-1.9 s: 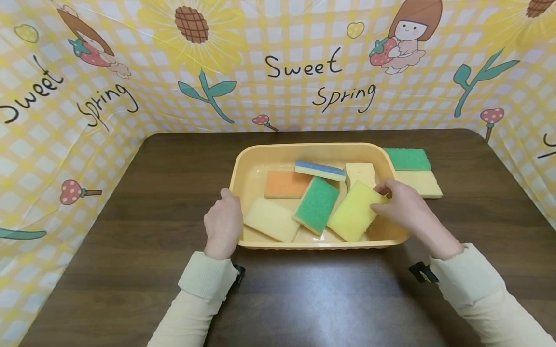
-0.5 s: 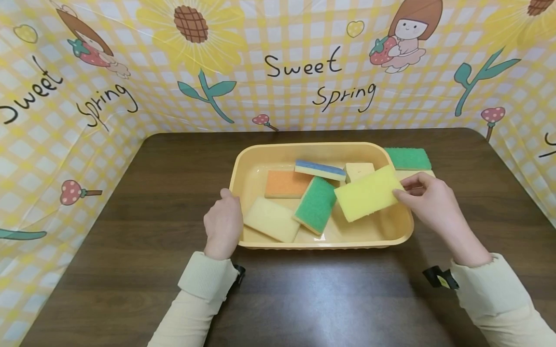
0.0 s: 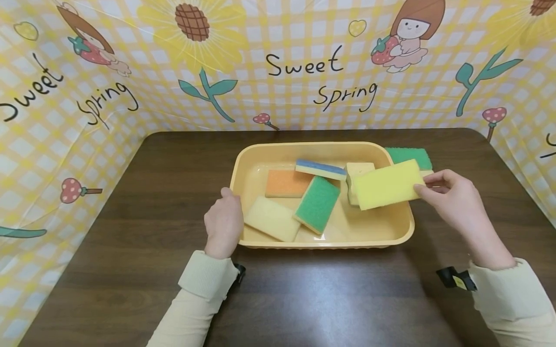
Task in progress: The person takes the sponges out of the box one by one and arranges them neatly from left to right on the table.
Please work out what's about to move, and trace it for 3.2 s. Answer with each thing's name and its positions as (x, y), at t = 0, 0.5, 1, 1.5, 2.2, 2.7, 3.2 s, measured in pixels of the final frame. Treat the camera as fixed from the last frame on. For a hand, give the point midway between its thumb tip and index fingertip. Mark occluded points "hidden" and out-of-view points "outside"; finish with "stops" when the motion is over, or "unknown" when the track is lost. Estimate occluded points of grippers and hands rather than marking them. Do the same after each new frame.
bright yellow sponge: (389, 185) (413, 180) (431, 184) (444, 184) (440, 200) (438, 207) (434, 210)
right hand: (407, 183) (429, 182) (446, 186) (461, 188) (455, 205) (451, 211) (448, 213)

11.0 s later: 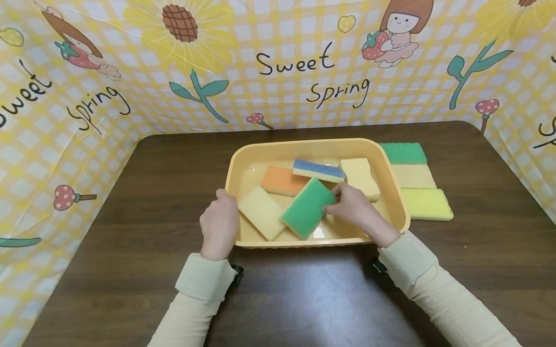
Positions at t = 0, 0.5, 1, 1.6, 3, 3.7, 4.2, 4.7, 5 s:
green-topped sponge: (308, 208) (307, 209) (305, 208) (307, 211) (331, 200) (360, 188) (387, 182) (419, 186) (438, 192)
right hand: (319, 201) (318, 202) (316, 197) (319, 201) (345, 193) (376, 186) (408, 186) (441, 192) (460, 199)

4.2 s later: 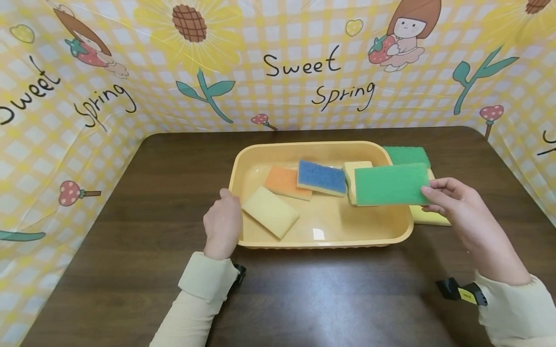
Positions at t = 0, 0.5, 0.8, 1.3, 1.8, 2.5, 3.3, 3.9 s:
green-topped sponge: (392, 185) (424, 190) (442, 196) (462, 211) (448, 232) (439, 245) (438, 246) (435, 242)
right hand: (413, 189) (445, 196) (463, 204) (485, 219) (467, 234) (458, 244) (456, 246) (453, 243)

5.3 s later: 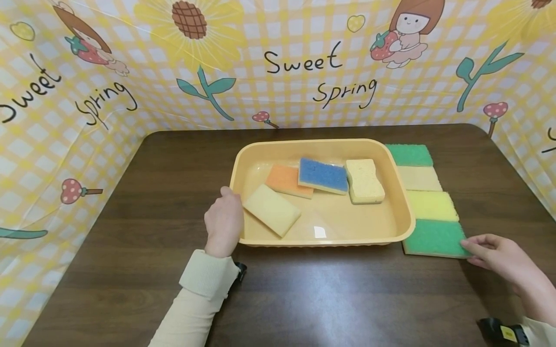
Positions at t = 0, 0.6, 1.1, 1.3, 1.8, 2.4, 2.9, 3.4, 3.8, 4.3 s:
green-topped sponge: (436, 238) (436, 238) (457, 236) stops
right hand: (453, 239) (453, 240) (463, 235) (464, 230) (428, 206) (387, 188) (357, 173) (344, 162) (337, 163) (330, 170)

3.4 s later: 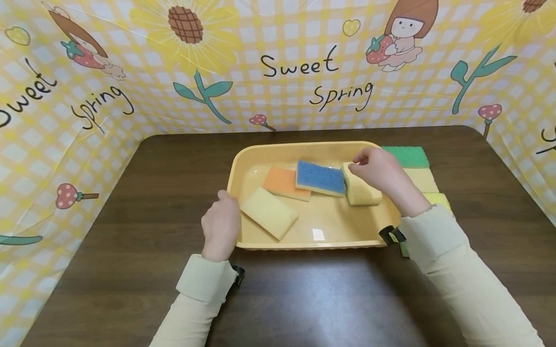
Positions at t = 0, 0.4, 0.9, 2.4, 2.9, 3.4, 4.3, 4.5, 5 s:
right hand: (341, 164) (334, 165) (327, 172) (328, 177) (325, 180) (325, 180) (329, 174) (328, 170) (331, 163)

